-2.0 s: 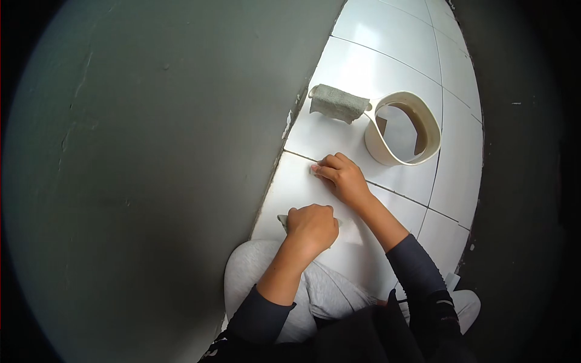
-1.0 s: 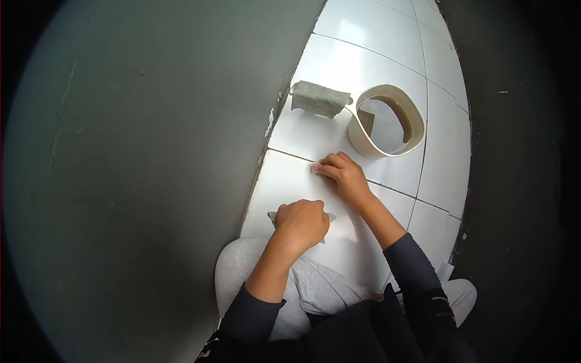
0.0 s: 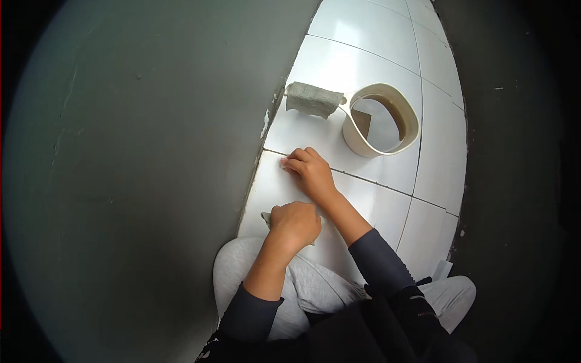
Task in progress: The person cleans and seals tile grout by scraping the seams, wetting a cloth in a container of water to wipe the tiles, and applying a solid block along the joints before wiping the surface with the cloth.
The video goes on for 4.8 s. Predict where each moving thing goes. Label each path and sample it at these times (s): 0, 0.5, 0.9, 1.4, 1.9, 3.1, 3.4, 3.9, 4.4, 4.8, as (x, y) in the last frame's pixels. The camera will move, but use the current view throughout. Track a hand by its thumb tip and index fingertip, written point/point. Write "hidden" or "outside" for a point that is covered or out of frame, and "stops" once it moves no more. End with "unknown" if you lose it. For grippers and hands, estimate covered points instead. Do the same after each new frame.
small white block: (283, 163) (289, 172) (314, 181) (327, 185) (333, 176) (348, 188) (294, 164) (295, 161) (314, 175) (309, 170)
right hand: (293, 168)/(292, 167) (299, 176)/(296, 173) (318, 185)/(313, 181) (328, 187)/(324, 184) (337, 179)/(333, 176) (351, 193)/(347, 187) (303, 171)/(301, 166) (304, 166)/(300, 163) (319, 179)/(315, 174) (316, 174)/(312, 169)

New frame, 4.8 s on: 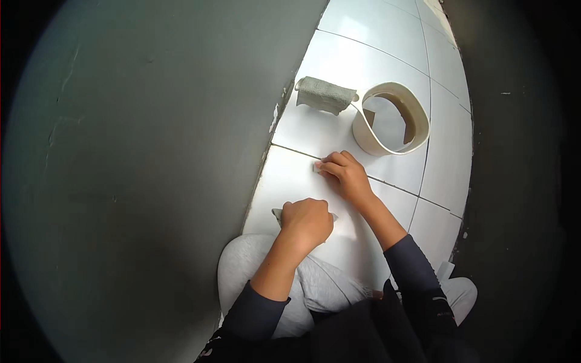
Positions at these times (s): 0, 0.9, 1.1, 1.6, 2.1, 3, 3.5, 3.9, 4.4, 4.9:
small white block: (318, 167) (341, 174) (301, 158) (328, 170) (448, 210) (463, 209) (454, 211) (447, 210) (449, 208) (448, 242)
crumpled grey-green cloth: (279, 214) (281, 215) (278, 215) (285, 214) (388, 206) (378, 190) (321, 168) (285, 155) (273, 145) (272, 180)
left hand: (325, 215)/(316, 220) (326, 217)/(318, 223) (324, 216)/(317, 221) (330, 217)/(322, 221) (375, 211)/(382, 201) (386, 216)/(387, 190) (341, 185)/(325, 161) (307, 165)/(286, 146) (284, 164)/(272, 142) (281, 189)/(277, 187)
right hand: (325, 171)/(321, 167) (346, 179)/(343, 174) (313, 164)/(309, 159) (339, 176)/(336, 171) (444, 218)/(448, 208) (464, 216)/(466, 206) (454, 217)/(455, 208) (446, 216)/(448, 207) (450, 213)/(452, 205) (451, 244)/(451, 243)

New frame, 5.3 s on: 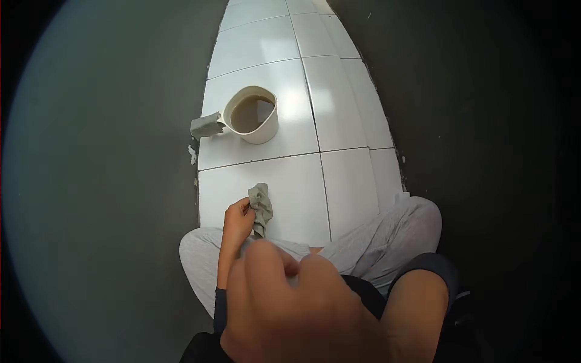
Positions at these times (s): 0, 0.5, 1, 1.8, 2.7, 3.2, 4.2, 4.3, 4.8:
small white block: (292, 280) (306, 274) (334, 213) (352, 167) (355, 152) (355, 157) (347, 153) stops
crumpled grey-green cloth: (261, 207) (279, 204) (280, 201) (311, 139) (318, 154) (318, 154) (318, 166) stops
left hand: (251, 210)/(257, 201) (269, 207)/(274, 196) (274, 202)/(279, 192) (307, 163)/(313, 148) (316, 174)/(323, 157) (319, 172)/(322, 156) (393, 327)/(410, 327) (392, 353)/(413, 353) (357, 285)/(374, 285)
right hand: (291, 280)/(289, 281) (326, 285)/(311, 290) (330, 194)/(327, 196) (359, 164)/(356, 164) (358, 154)/(356, 149) (356, 159)/(355, 152) (347, 157)/(346, 147) stops

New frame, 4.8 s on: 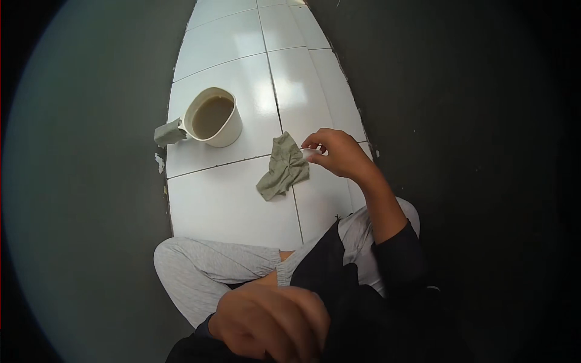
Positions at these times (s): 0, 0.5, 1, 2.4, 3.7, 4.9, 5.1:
small white block: (309, 153) (310, 154) (310, 149) (307, 154) (301, 150) (327, 124) (347, 115)
crumpled grey-green cloth: (284, 168) (284, 168) (284, 168) (207, 176) (198, 177) (275, 183) (285, 186)
left hand: (292, 324)/(310, 327) (300, 291)/(313, 274) (285, 221)/(291, 209) (219, 174)/(202, 164) (191, 171)/(189, 157) (282, 194)/(295, 179) (278, 190)/(288, 177)
right hand: (309, 158)/(308, 147) (310, 159)/(308, 147) (311, 154)/(310, 142) (307, 160)/(307, 149) (302, 154)/(301, 144) (328, 130)/(329, 118) (345, 120)/(347, 109)

